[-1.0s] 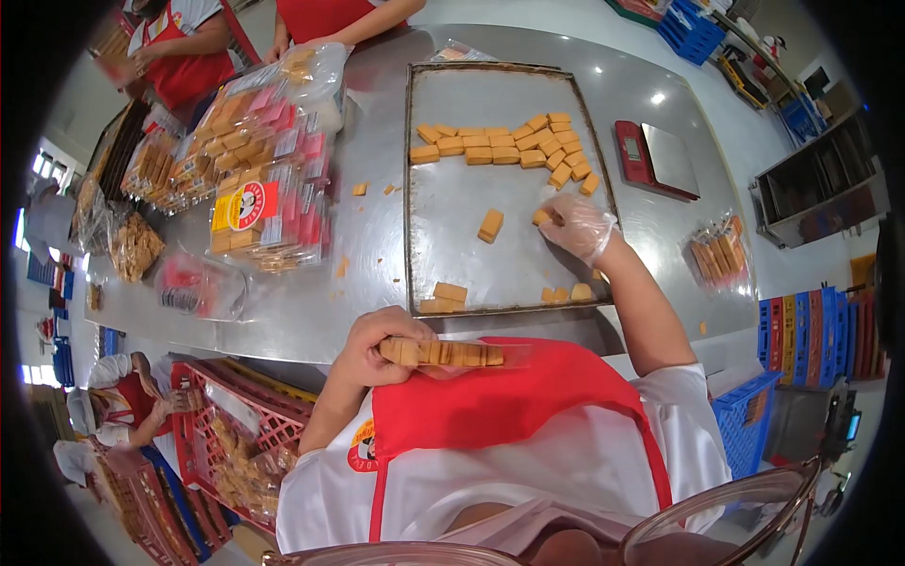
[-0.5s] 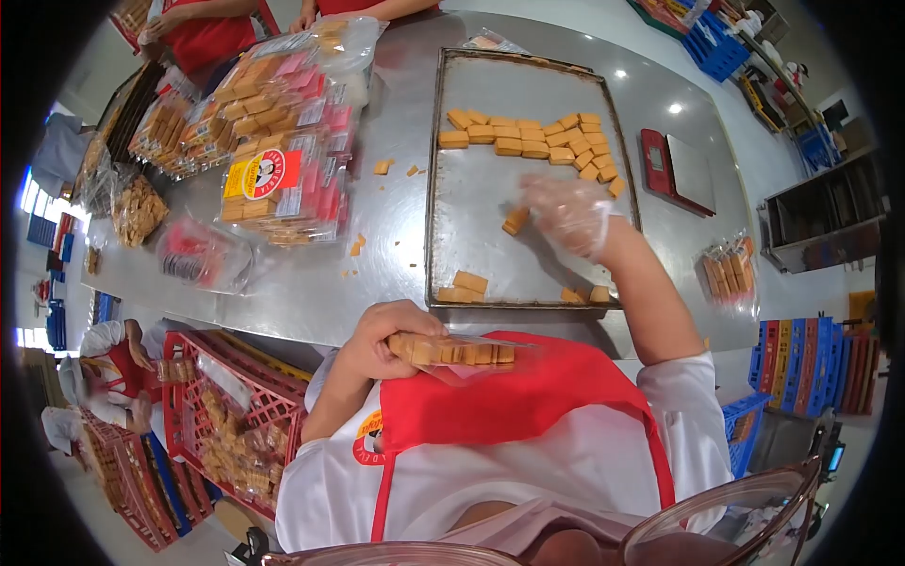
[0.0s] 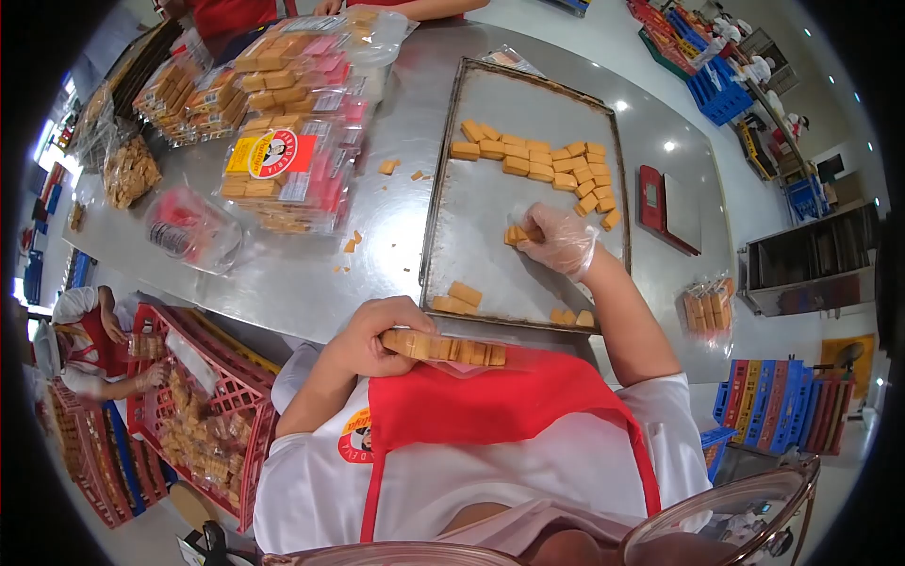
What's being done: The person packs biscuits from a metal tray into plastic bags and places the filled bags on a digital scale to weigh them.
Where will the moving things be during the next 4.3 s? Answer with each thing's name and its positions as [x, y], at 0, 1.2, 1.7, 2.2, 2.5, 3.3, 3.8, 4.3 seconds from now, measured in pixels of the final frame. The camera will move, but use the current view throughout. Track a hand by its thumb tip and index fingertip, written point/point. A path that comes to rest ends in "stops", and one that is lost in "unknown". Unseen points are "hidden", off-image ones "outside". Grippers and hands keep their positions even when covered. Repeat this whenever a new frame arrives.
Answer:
clear plastic biscuit bag with red and yellow label: [450, 350] [455, 330] [468, 325] [485, 327] [491, 330] [487, 325] [488, 335] [482, 326]
thick golden biscuit: [515, 235] [549, 216] stops
left hand: [415, 357]/[428, 333] [415, 318]/[413, 293] [449, 318]/[448, 289] [462, 330]/[460, 305] [461, 339]/[459, 305] [470, 337]/[471, 298] [472, 343]/[474, 299] [473, 324]/[474, 298]
right hand: [523, 246]/[534, 232] [548, 330]/[519, 310] [540, 341]/[512, 318] [539, 325]/[509, 294] [566, 333]/[564, 311] [543, 311]/[538, 303] [526, 318]/[513, 313] [527, 317]/[518, 308]

